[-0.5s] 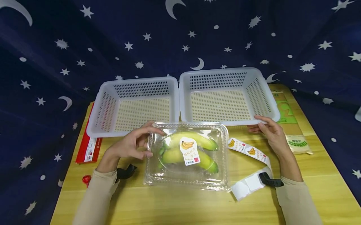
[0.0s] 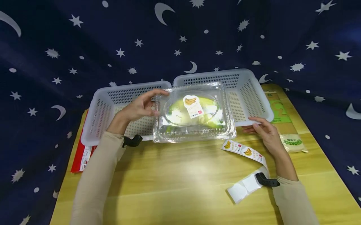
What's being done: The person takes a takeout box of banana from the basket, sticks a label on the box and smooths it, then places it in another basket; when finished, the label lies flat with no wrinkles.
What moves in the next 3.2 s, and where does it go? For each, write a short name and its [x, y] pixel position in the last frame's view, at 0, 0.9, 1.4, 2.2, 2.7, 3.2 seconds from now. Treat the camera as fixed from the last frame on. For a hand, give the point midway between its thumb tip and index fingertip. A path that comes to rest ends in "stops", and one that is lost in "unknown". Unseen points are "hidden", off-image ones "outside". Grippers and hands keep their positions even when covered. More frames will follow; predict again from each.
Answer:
clear plastic takeout box of bananas with label: [193, 112] [214, 98] [215, 101] stops
left hand: [166, 104] [199, 88] [203, 91] [203, 94] stops

